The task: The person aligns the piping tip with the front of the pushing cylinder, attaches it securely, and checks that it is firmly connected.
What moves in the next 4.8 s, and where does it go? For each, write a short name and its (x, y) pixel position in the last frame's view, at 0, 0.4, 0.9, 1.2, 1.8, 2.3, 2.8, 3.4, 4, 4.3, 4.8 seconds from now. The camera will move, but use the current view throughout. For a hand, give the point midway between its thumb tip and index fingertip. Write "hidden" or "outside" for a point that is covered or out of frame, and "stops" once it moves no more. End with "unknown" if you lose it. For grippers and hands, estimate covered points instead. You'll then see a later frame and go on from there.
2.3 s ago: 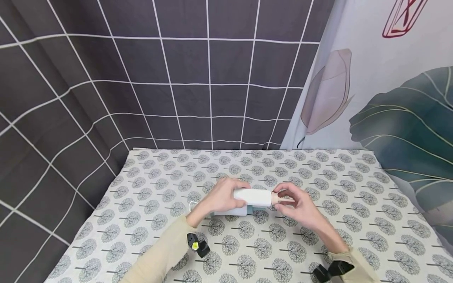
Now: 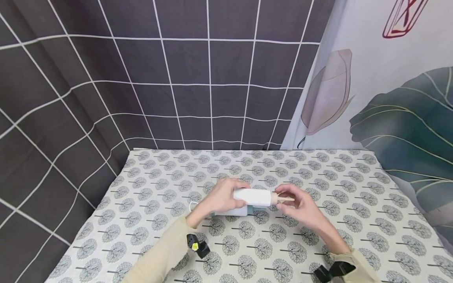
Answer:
white piping cylinder with beige end: (251, 197) (252, 197) (252, 197) (253, 197) (252, 198) (253, 197) (253, 197) (253, 197) (252, 193) (250, 189) (247, 189)
beige piping tip: (279, 199) (280, 199) (279, 199) (280, 199) (279, 199) (280, 200) (280, 200) (281, 199) (279, 194) (277, 190) (272, 189)
left hand: (250, 199) (251, 198) (251, 198) (251, 198) (251, 199) (252, 199) (252, 200) (252, 199) (251, 194) (250, 190) (248, 189)
right hand: (280, 200) (280, 202) (279, 201) (279, 200) (279, 199) (279, 203) (279, 202) (279, 201) (277, 197) (281, 194) (292, 188)

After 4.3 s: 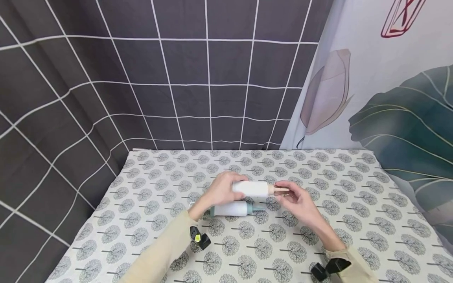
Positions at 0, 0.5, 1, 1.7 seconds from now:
beige piping tip: (276, 189) (272, 189) (268, 192) (267, 194)
right hand: (280, 193) (291, 188) stops

